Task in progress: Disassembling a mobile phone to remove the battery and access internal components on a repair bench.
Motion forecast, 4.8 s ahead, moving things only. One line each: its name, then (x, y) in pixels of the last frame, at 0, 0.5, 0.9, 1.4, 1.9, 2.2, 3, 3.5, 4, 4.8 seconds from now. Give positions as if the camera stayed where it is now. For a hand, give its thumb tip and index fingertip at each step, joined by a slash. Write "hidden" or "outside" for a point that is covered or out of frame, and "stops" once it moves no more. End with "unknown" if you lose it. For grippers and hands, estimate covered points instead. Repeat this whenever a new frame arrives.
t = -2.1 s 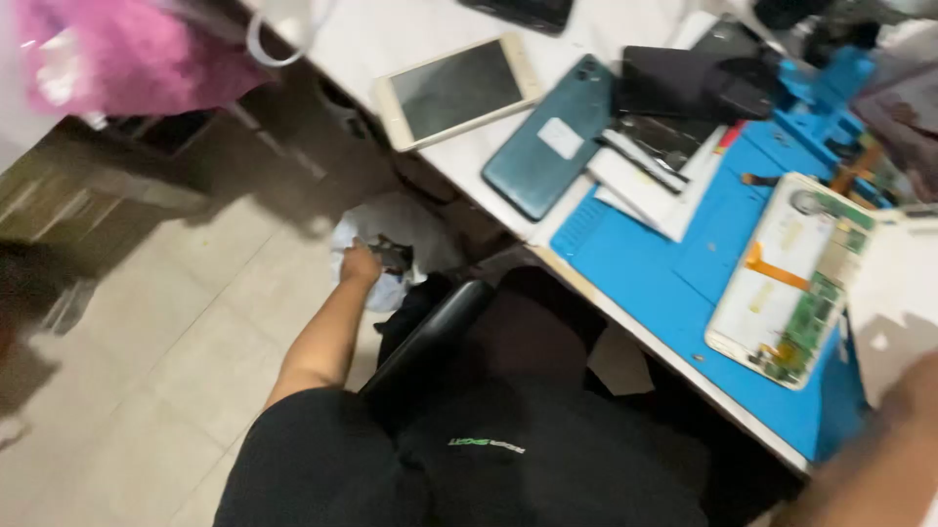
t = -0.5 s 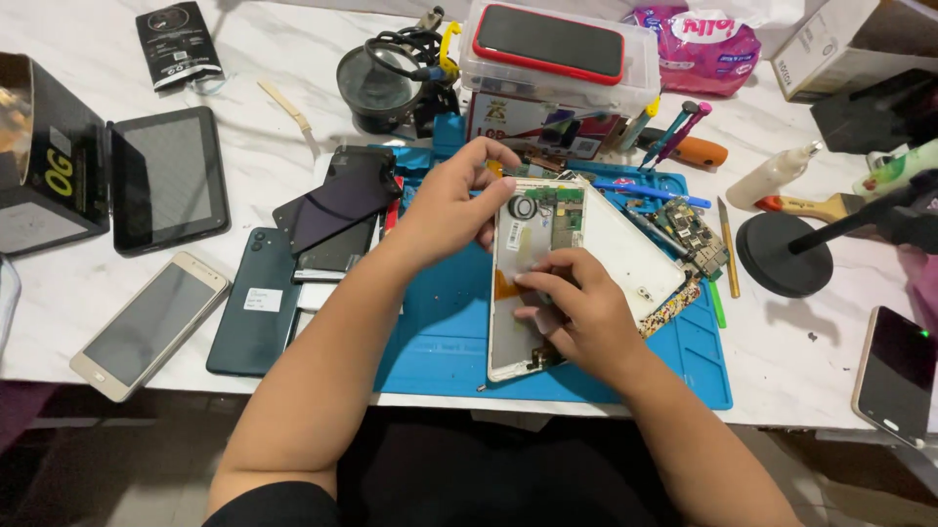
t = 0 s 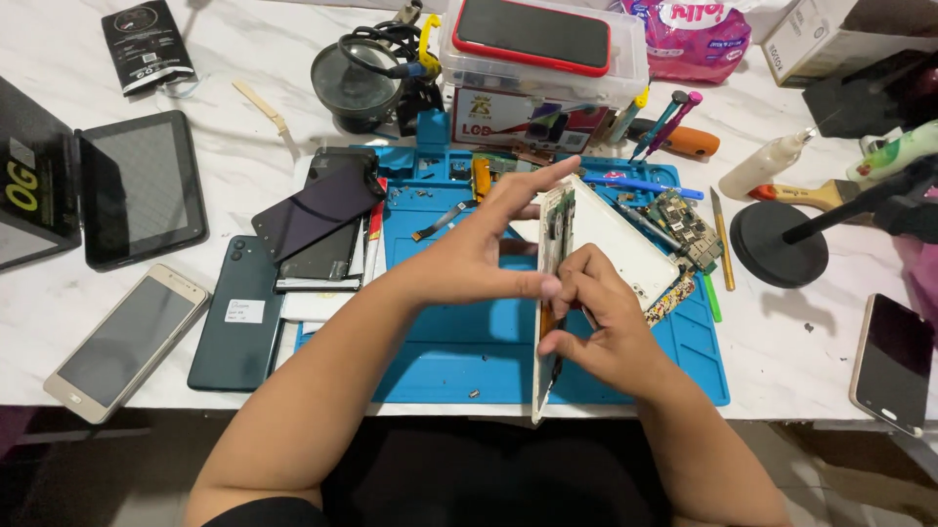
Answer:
white tablet front frame with glass: (551, 293) (538, 280) (539, 277) (541, 274) (559, 283) (559, 283) (553, 287) (524, 245) (497, 208) (485, 186)
long green circuit board: (561, 242) (563, 259) (566, 260) (566, 260) (571, 247) (570, 251) (563, 259) (540, 224) (509, 187) hidden
tablet LCD panel with orange ribbon: (548, 296) (528, 291) (530, 288) (532, 285) (558, 285) (559, 285) (552, 290) (523, 253) (497, 212) (489, 192)
flat metal pry tool with red label: hidden hidden (596, 287) (603, 304) (596, 337) (592, 357) (602, 358) (620, 311) (610, 323) (572, 307)
left hand: (563, 281)/(571, 161) (530, 308)/(568, 167) (531, 324)/(572, 165) (528, 334)/(575, 167) (564, 334)/(583, 169) (572, 325)/(588, 169) (560, 331)/(584, 171) (531, 273)/(530, 124) (510, 232)/(468, 88) (515, 189)/(430, 81)
right hand: (526, 345)/(553, 316) (628, 272)/(623, 272) (595, 277)/(577, 267) (576, 304)/(568, 279) (539, 360)/(560, 354) (550, 346)/(558, 353) (552, 344)/(576, 356) (709, 313)/(614, 279) (572, 312)/(583, 310) (545, 281)/(547, 281)

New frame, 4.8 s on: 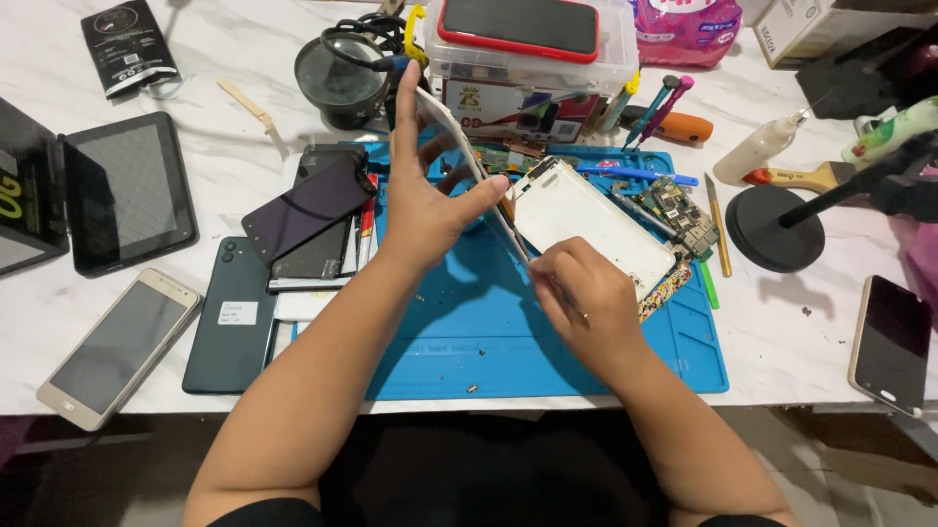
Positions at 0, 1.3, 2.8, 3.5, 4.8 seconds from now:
white tablet front frame with glass: (473, 176) (444, 179) (457, 189) (475, 198) (480, 211)
long green circuit board: hidden (476, 160) (497, 169) (515, 184) (505, 197)
tablet LCD panel with orange ribbon: (478, 181) (441, 190) (450, 199) (470, 210) (475, 224)
flat metal pry tool with red label: (564, 296) (538, 328) (561, 336) (511, 336) (480, 349)
left hand: (503, 178)/(412, 69) (418, 156)/(398, 63) (420, 177)/(414, 63) (459, 188)/(512, 119) (473, 168)/(510, 138)
right hand: (536, 270)/(538, 270) (519, 304)/(523, 316) (525, 316)/(540, 311) (506, 309)/(518, 290) (504, 287)/(516, 276)

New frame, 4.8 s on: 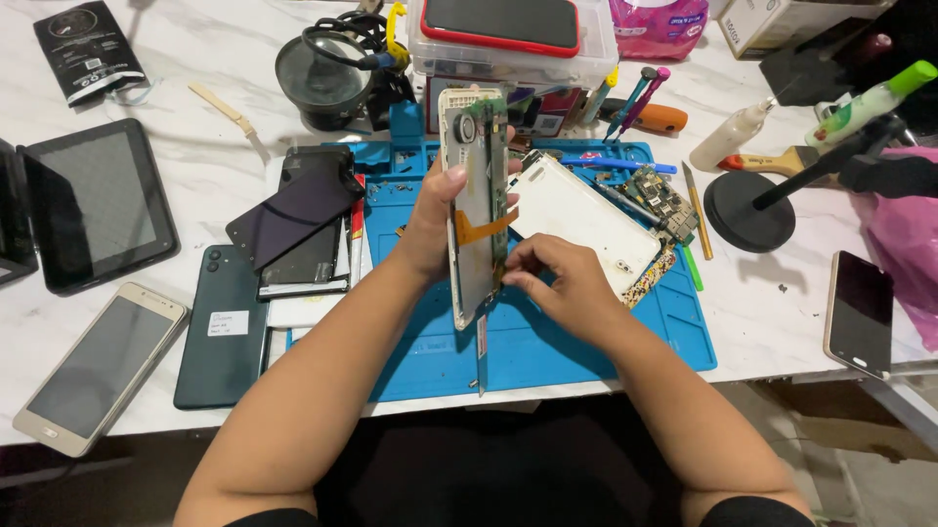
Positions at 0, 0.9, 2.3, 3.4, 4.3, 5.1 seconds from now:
white tablet front frame with glass: (473, 205) (462, 190) (404, 161) (408, 158) (403, 146) (474, 199)
long green circuit board: (497, 190) (492, 193) (447, 146) (452, 139) (444, 123) (508, 178)
tablet LCD panel with orange ribbon: (469, 218) (454, 202) (395, 177) (400, 175) (398, 161) (490, 231)
flat metal pry tool with red label: (481, 343) (450, 337) (462, 306) (460, 302) (492, 270) (531, 283)
left hand: (466, 162)/(498, 131) (446, 126)/(509, 129) (330, 126)/(417, 53) (338, 131)/(424, 50) (378, 144)/(418, 61) (500, 287)/(516, 124)
right hand: (500, 280)/(511, 269) (498, 279)/(498, 278) (505, 255)/(523, 255) (463, 341)/(488, 298) (483, 283)/(493, 267) (511, 224)/(530, 165)

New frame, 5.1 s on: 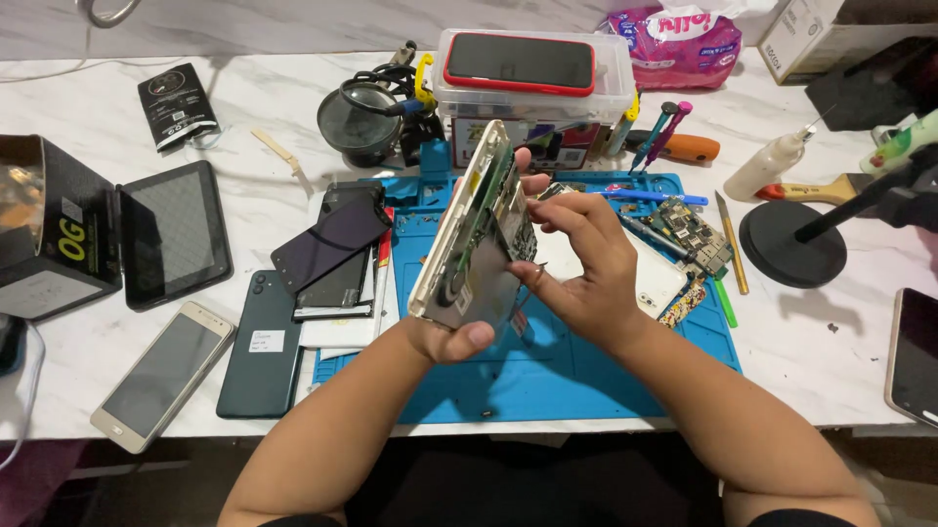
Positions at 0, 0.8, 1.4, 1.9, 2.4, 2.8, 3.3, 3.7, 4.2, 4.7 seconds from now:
white tablet front frame with glass: (466, 242) (464, 237) (441, 212) (417, 207) (410, 202) (398, 191) (440, 210) (450, 212) (433, 194) (408, 180)
long green circuit board: (506, 220) (553, 209) (556, 192) (571, 218) (637, 173) (707, 139) (716, 108) (679, 213) (674, 230) (674, 230)
tablet LCD panel with orange ribbon: (481, 271) (474, 241) (449, 215) (422, 210) (413, 203) (400, 194) (441, 212) (451, 215) (431, 199) (403, 185)
flat metal pry tool with red label: (519, 322) (510, 329) (510, 319) (526, 315) (535, 284) (511, 289) (504, 317) (506, 313) (517, 293) (501, 295)
left hand: (486, 326)/(509, 171) (477, 307)/(505, 173) (451, 257)/(456, 133) (395, 209)/(400, 121) (357, 185)/(387, 122) (348, 178)/(385, 112) (416, 168)/(462, 166) (425, 168)/(464, 152) (398, 179)/(443, 128) (363, 183)/(403, 112)
right hand: (515, 261)/(533, 206) (525, 273)/(542, 233) (501, 266)/(521, 233) (540, 233)/(564, 218) (595, 172)/(609, 175) (657, 137)/(677, 143) (692, 133)/(701, 102) (688, 204)/(680, 194) (622, 212)/(616, 197) (490, 312)/(499, 311)

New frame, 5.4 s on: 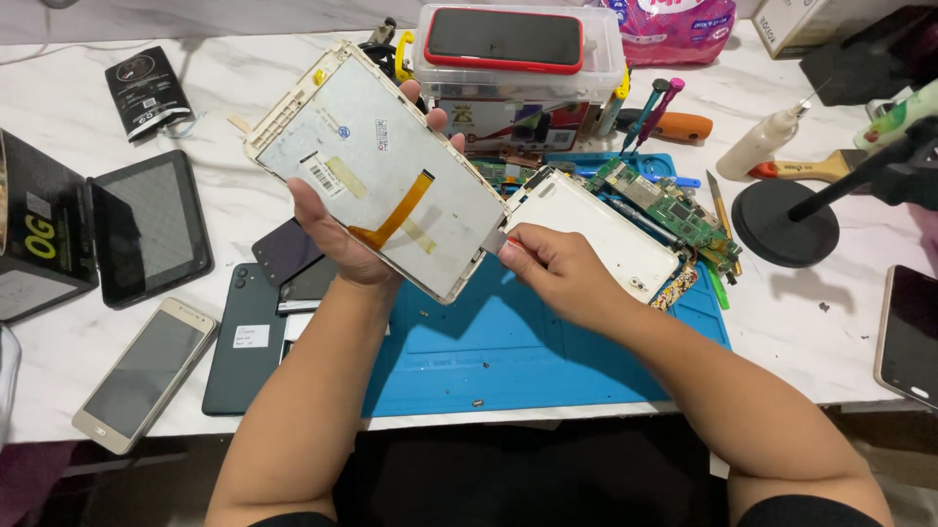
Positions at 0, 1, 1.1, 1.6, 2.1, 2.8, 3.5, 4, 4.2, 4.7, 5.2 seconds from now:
white tablet front frame with glass: (378, 171) (423, 195) (422, 194) (424, 199) (470, 271) (463, 319) stops
tablet LCD panel with orange ribbon: (381, 176) (440, 206) (440, 208) (496, 181) (543, 148) (479, 229) (476, 227) (449, 220) (454, 242) (269, 263) (142, 338)
flat metal pry tool with red label: (501, 246) (513, 250) (514, 251) (561, 243) (644, 172) (575, 229) (551, 285) (615, 151) (604, 158) (523, 239) (519, 242)
left hand: (290, 183)/(388, 85) (371, 171)/(431, 125) (375, 180)/(430, 126) (395, 177)/(410, 119) (467, 218)/(480, 158) (463, 164)/(472, 145) (453, 160)/(459, 156) (436, 152)/(433, 140) (463, 184)/(459, 172) (288, 130)/(327, 102) (91, 223)/(96, 192)
right hand: (505, 250)/(523, 273) (495, 279)/(512, 220) (476, 310)/(496, 228) (544, 231)/(548, 218) (594, 190)/(602, 123) (535, 243)/(520, 231) (526, 233)/(548, 254) (603, 154)/(622, 144) (604, 157)/(609, 146) (543, 250)/(532, 219) (527, 283)/(518, 231)

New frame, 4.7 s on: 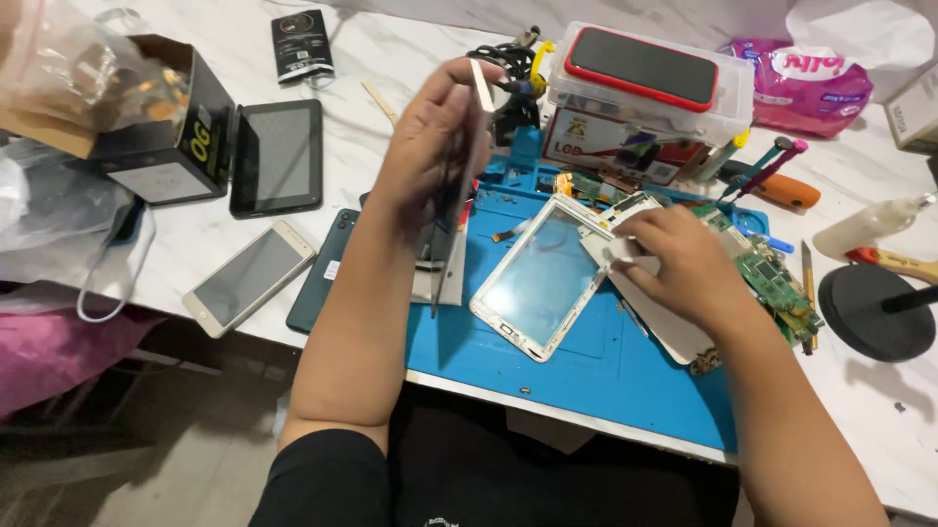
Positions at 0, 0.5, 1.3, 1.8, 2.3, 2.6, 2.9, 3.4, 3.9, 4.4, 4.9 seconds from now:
tablet LCD panel with orange ribbon: (462, 183) (327, 225) (397, 213) (331, 155) (394, 141) stops
flat metal pry tool with red label: (604, 252) (599, 254) (602, 262) (599, 272) stops
dark purple phone screen: (436, 193) (436, 193) (436, 193) (436, 193) (436, 193) (448, 208) (394, 144) stops
black phone display with silver back: (424, 232) (424, 232) (424, 232) (424, 232) (424, 232) (424, 232) (424, 232) (424, 232) (416, 198) (393, 166) (387, 202)
left hand: (464, 93)/(495, 80) (286, 131)/(291, 109) (393, 143)/(391, 141) (297, 97)/(289, 96) (396, 145)/(377, 137) (425, 255)/(431, 170) (401, 188)/(379, 120) (438, 180)/(399, 151) (435, 204)/(410, 147) (385, 152)/(395, 134) (384, 154)/(341, 106)
right hand: (621, 267)/(618, 236) (596, 294)/(599, 244) (603, 284)/(615, 260) (607, 290)/(613, 270) (608, 290)/(610, 265) (607, 290)/(609, 263) (606, 292)/(607, 264) stops

